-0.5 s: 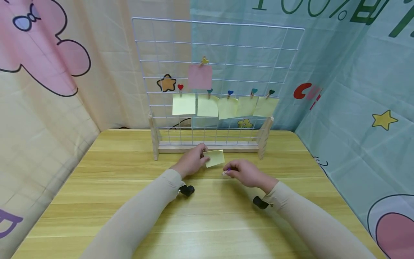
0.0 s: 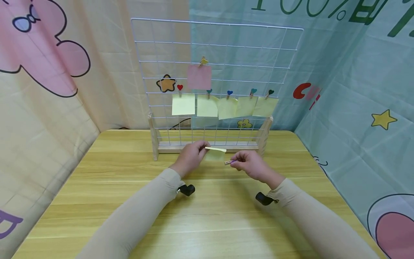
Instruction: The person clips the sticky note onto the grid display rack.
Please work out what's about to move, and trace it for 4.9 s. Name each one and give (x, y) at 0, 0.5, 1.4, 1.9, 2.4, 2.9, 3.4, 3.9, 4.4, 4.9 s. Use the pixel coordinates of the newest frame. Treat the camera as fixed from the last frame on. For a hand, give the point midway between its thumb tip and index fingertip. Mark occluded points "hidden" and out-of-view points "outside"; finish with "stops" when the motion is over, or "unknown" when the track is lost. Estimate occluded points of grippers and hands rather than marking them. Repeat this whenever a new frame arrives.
yellow sticky note: (215, 154) (216, 145) (219, 112) (225, 86) (228, 78) stops
small clothespin with purple heart: (230, 163) (236, 148) (241, 103) (238, 78) (238, 68) (235, 65) stops
left hand: (208, 150) (209, 140) (209, 105) (215, 78) (218, 70) (217, 71) stops
right hand: (230, 165) (237, 149) (244, 103) (242, 77) (241, 66) (238, 63) (236, 64) (235, 63) stops

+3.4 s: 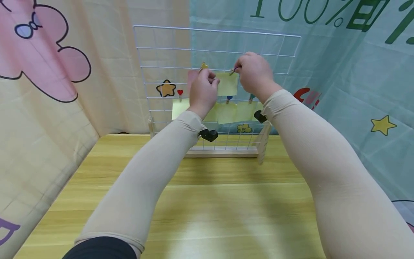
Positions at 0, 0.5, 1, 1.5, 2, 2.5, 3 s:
left hand: (216, 77) (217, 77) (218, 77) (217, 79) (213, 87) (203, 114) (188, 140)
right hand: (235, 69) (234, 69) (232, 66) (231, 67) (237, 74) (235, 108) (234, 133)

